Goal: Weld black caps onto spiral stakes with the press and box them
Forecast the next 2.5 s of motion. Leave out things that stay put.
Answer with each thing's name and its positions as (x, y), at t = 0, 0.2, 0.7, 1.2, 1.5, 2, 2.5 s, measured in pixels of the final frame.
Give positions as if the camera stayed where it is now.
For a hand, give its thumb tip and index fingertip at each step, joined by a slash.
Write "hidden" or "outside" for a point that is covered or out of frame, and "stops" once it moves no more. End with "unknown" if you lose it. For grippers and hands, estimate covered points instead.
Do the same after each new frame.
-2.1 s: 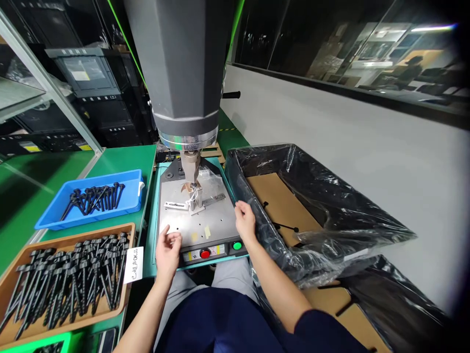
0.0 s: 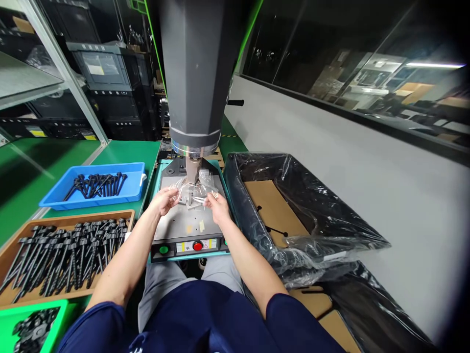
black spiral stake with cap: hidden hidden hidden (195, 183) (195, 184) (195, 224) (191, 226)
left hand: (179, 190)/(175, 189) (174, 187)/(169, 188) (179, 189)/(174, 192) (176, 187)/(172, 187) (177, 186)/(170, 178) (174, 198)/(167, 191) (181, 228)/(177, 219)
right hand: (207, 194)/(209, 197) (211, 191)/(213, 193) (227, 188)/(217, 186) (196, 184)/(197, 180) (191, 181)/(192, 177) (197, 207)/(199, 208) (184, 232)/(186, 221)

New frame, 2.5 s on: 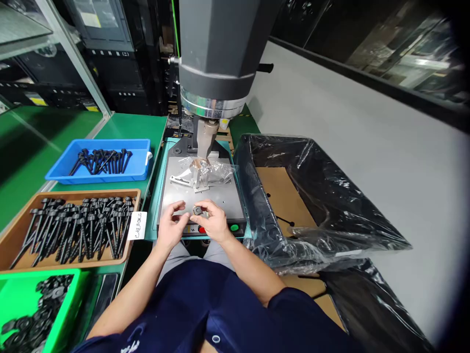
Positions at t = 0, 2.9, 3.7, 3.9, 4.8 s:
black spiral stake: hidden hidden (284, 202) (243, 219) (199, 225)
black round cap: hidden hidden hidden (145, 229) (195, 215)

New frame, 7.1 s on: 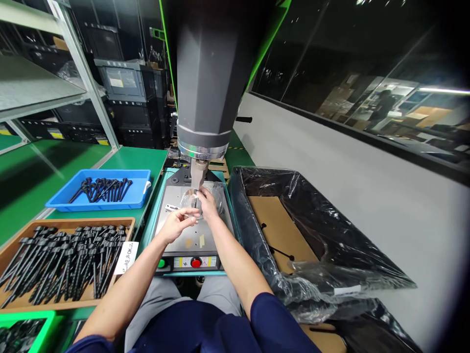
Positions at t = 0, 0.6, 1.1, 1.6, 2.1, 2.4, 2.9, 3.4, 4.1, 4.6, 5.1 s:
clear plastic film: (200, 199) (200, 201) (200, 198) (198, 199) (203, 188) (200, 193) (198, 197) (197, 198) (195, 198) (199, 199) (201, 198)
left hand: (196, 219)/(198, 212) (197, 221)/(199, 213) (186, 222)/(190, 223) (170, 198)/(176, 193) (188, 186)/(184, 176) (189, 190)/(186, 178) (188, 192)/(185, 182) (184, 194)/(182, 185) (183, 193)/(181, 186) (195, 205)/(197, 199) (200, 206)/(202, 194)
right hand: (196, 193)/(198, 188) (202, 200)/(205, 192) (242, 206)/(225, 201) (249, 214)/(228, 205) (230, 191)/(232, 187) (225, 196)/(227, 193) (225, 197)/(226, 198) (225, 204)/(225, 207) (223, 204)/(223, 207) (228, 210)/(231, 206) (226, 220)/(228, 215)

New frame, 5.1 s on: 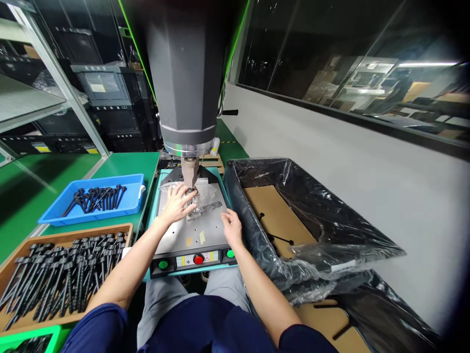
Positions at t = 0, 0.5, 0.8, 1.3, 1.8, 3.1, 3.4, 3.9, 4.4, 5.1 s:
clear plastic film: (197, 196) (193, 197) (186, 195) (186, 195) (186, 195) (183, 196) (190, 195) (185, 196) (187, 197) (189, 205)
black spiral stake: (192, 200) (192, 200) (192, 200) (192, 200) (192, 200) (192, 200) (192, 200) (191, 194) (189, 229) (181, 239)
black round cap: (192, 190) (192, 190) (192, 190) (192, 190) (192, 190) (192, 190) (192, 190) (191, 191) (192, 215) (181, 237)
left hand: (195, 204)/(197, 192) (196, 204)/(197, 192) (174, 218)/(174, 209) (160, 264)/(154, 248) (160, 260)/(155, 246) (188, 200)/(185, 197) (186, 200)/(182, 190) (186, 199)/(178, 187) (185, 209)/(177, 196) (183, 252)/(181, 245)
right hand: (223, 215)/(225, 209) (230, 225)/(232, 219) (235, 238)/(236, 230) (232, 254)/(238, 238) (231, 255)/(239, 238) (187, 220)/(186, 214) (196, 202)/(201, 191) (191, 192)/(190, 187) (190, 214)/(192, 213) (174, 246)/(179, 235)

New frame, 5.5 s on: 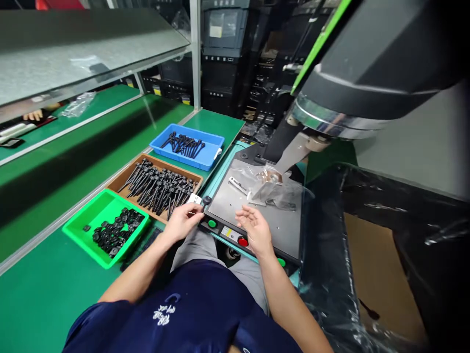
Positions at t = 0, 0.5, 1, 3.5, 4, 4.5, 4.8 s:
black spiral stake: (201, 205) (147, 191) (143, 191) hidden hidden hidden hidden
black round cap: (206, 200) (151, 180) (147, 182) hidden hidden hidden hidden
black round cap: hidden hidden hidden hidden (131, 215) (122, 206) (189, 198)
left hand: (203, 215)/(203, 213) (151, 189)/(151, 189) (149, 190)/(149, 191) (128, 215)/(127, 214) (136, 217)/(135, 219) (127, 207)/(123, 206) (191, 203)/(188, 193)
right hand: (239, 217)/(242, 208) (243, 223)/(243, 219) (245, 229)/(245, 225) unknown

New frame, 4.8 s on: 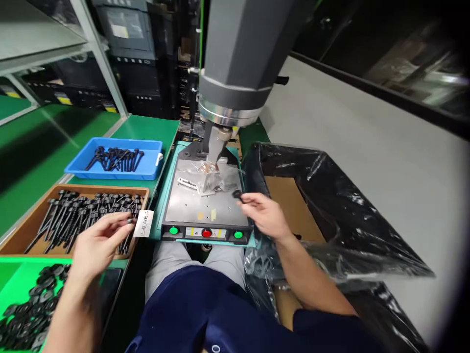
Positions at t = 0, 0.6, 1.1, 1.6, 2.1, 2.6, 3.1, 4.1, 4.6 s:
clear plastic film: (209, 176) (209, 176) (209, 176) (209, 176) (217, 177) (219, 175) (216, 177) (218, 179) (221, 180)
black spiral stake: (243, 199) (203, 220) (205, 221) (215, 224) (210, 224) (190, 208) (212, 175) stops
black round cap: (132, 221) (196, 217) (199, 217) (209, 215) (208, 215) (191, 196) (213, 169) stops
left hand: (134, 225)/(130, 215) (195, 222)/(196, 213) (196, 223)/(198, 215) (199, 201)/(195, 198) (209, 180)/(200, 159) (212, 173)/(205, 157) (210, 177)/(204, 159) (211, 178)/(205, 158) (214, 178)/(207, 159)
right hand: (240, 205)/(240, 198) (209, 222)/(198, 219) (208, 224)/(201, 220) (209, 223)/(208, 210) (205, 217)/(204, 215) (189, 190)/(190, 190) (213, 177)/(216, 171) (210, 170)/(215, 162) (216, 175)/(222, 164)

